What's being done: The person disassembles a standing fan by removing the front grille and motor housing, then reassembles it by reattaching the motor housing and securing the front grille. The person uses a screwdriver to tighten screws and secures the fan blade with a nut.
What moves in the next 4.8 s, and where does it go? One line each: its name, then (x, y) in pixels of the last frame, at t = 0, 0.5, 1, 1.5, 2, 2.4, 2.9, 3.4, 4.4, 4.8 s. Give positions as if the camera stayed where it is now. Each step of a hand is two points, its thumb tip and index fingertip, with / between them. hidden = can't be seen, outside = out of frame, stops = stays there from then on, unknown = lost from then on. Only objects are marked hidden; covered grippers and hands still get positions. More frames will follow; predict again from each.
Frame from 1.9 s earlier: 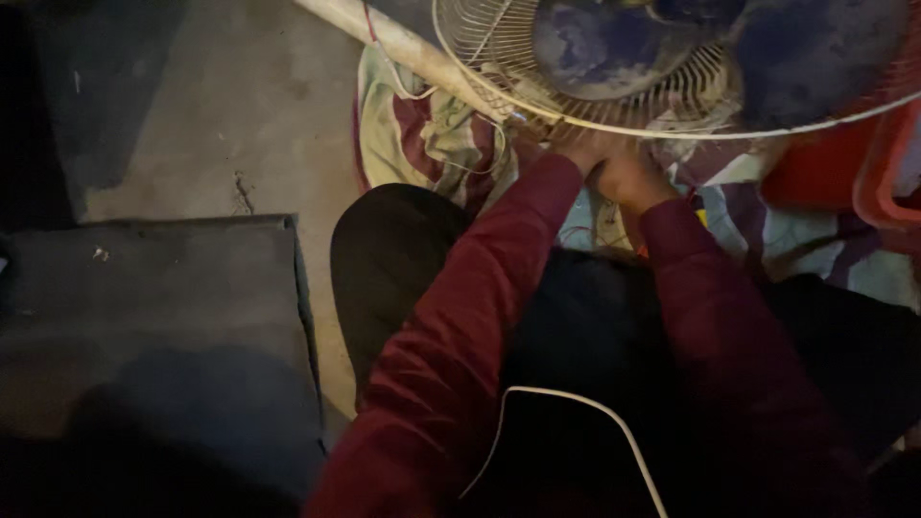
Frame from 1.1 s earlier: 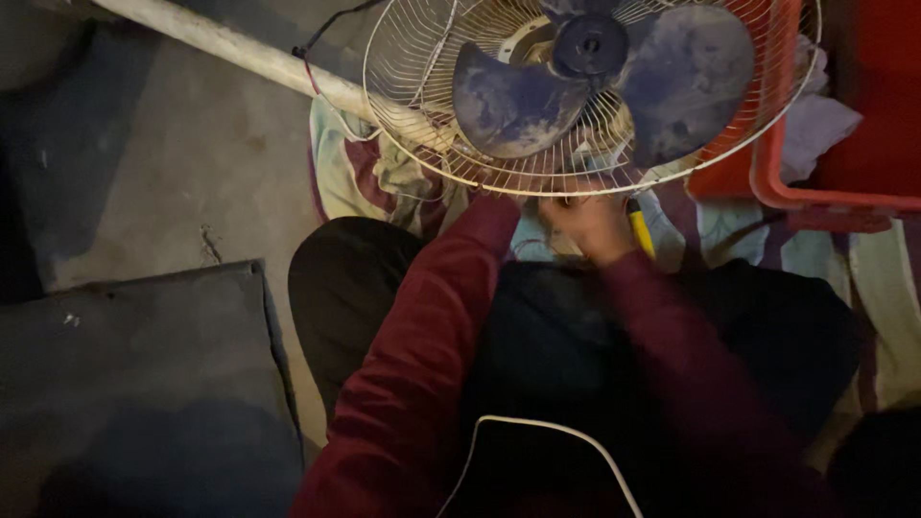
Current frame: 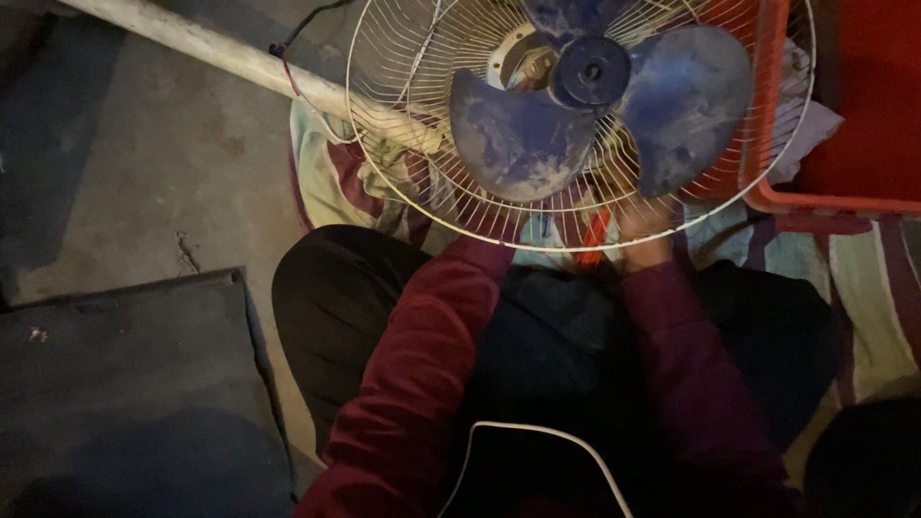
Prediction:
fan head with wire grille and blue blades: (578, 89) (576, 86) (567, 80) (570, 79) (541, 40) (538, 26) (574, 54) (560, 64) (568, 88) (573, 87)
small metal bolt: hidden hidden hidden hidden (578, 211) (577, 218) (607, 145) (596, 150) (586, 166) (587, 166)
left hand: (551, 149)/(536, 121) (549, 146)/(532, 116) (569, 206)/(582, 162) (556, 201)/(562, 164) (526, 113)/(558, 73) (530, 115)/(558, 64) (576, 159)/(602, 118) (565, 169)/(591, 116) (559, 185)/(568, 151) (554, 180)/(566, 151)
right hand: (619, 191)/(623, 167) (620, 170)/(613, 157) (610, 159)/(599, 153) (621, 155)/(604, 145) (568, 218)/(578, 215) (570, 226)/(577, 216) (612, 162)/(622, 144) (600, 165)/(608, 148) (587, 174)/(594, 158) (584, 175)/(588, 161)

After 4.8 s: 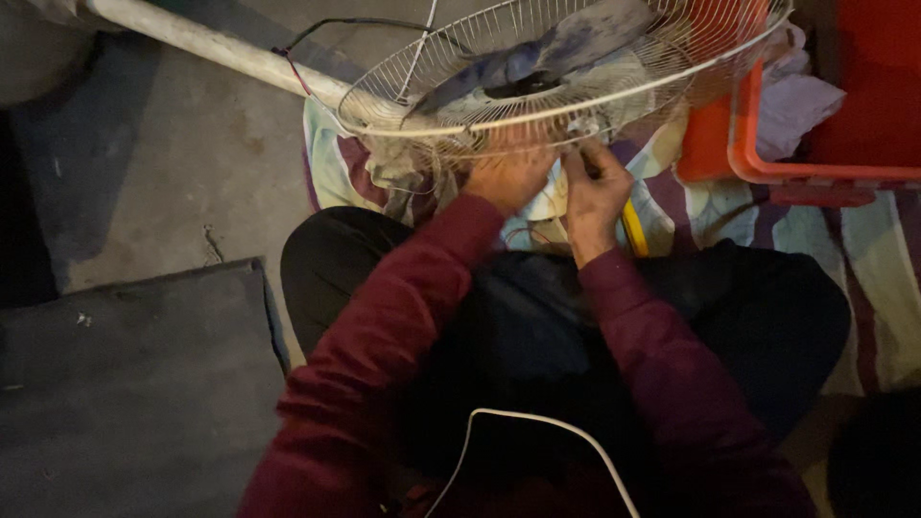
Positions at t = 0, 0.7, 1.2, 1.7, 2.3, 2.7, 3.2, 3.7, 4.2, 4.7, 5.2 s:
left hand: (544, 161)/(553, 132) (541, 158)/(550, 131) (548, 146)/(547, 141) (550, 142)/(541, 137) (539, 151)/(537, 141) (538, 143)/(541, 130) (537, 141)/(536, 131) (533, 150)/(537, 135) (534, 142)/(537, 130) (532, 147)/(533, 136) (535, 145)/(542, 118)

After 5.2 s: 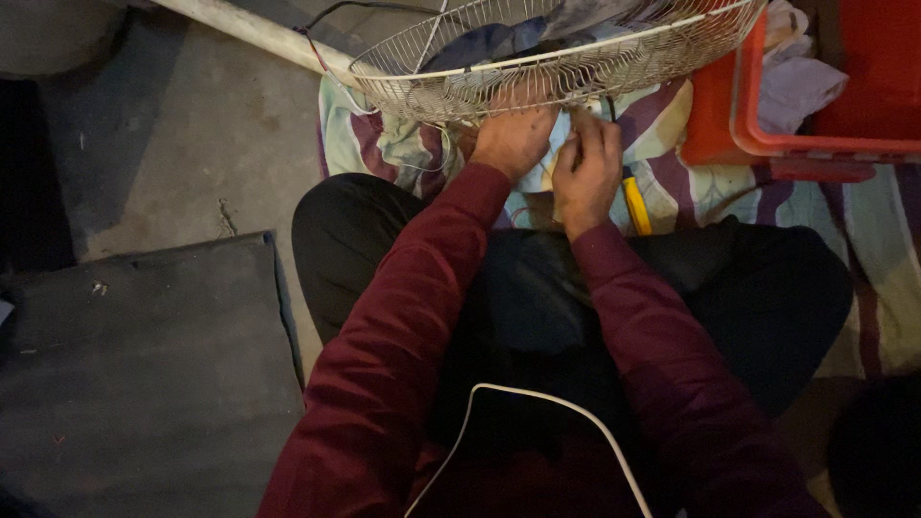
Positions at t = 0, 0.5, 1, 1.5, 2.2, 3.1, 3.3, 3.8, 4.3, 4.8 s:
left hand: (545, 125)/(552, 99) (547, 126)/(553, 101) (546, 128)/(556, 96) (545, 131)/(548, 120) (548, 125)/(556, 98) (549, 125)/(555, 99) (545, 135)/(547, 121) (548, 123)/(555, 102) (542, 125)/(556, 92) (543, 126)/(550, 107)

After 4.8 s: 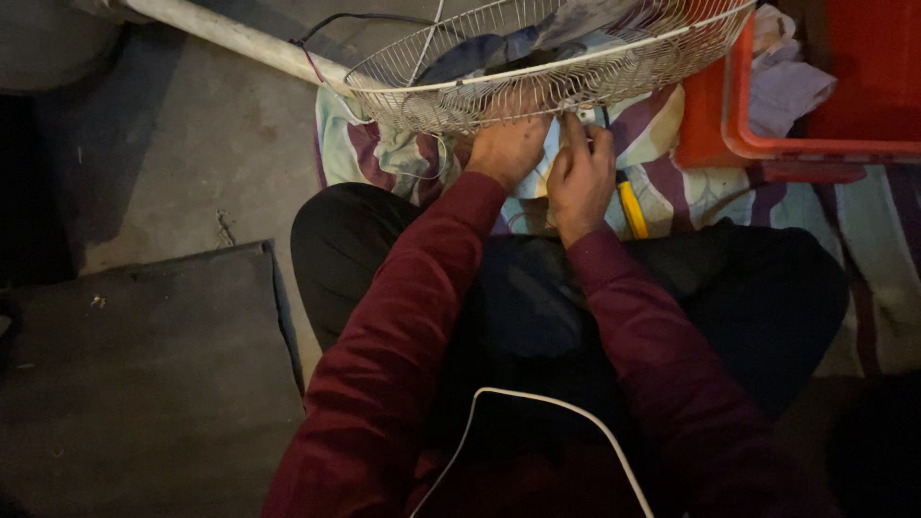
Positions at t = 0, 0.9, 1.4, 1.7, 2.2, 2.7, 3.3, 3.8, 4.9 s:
left hand: (537, 135)/(543, 116) (537, 136)/(542, 122) (540, 134)/(546, 117) (538, 139)/(541, 128) (538, 142)/(543, 127) (539, 148)/(541, 131) (538, 139)/(538, 134) (540, 136)/(540, 133) (544, 140)/(547, 126)

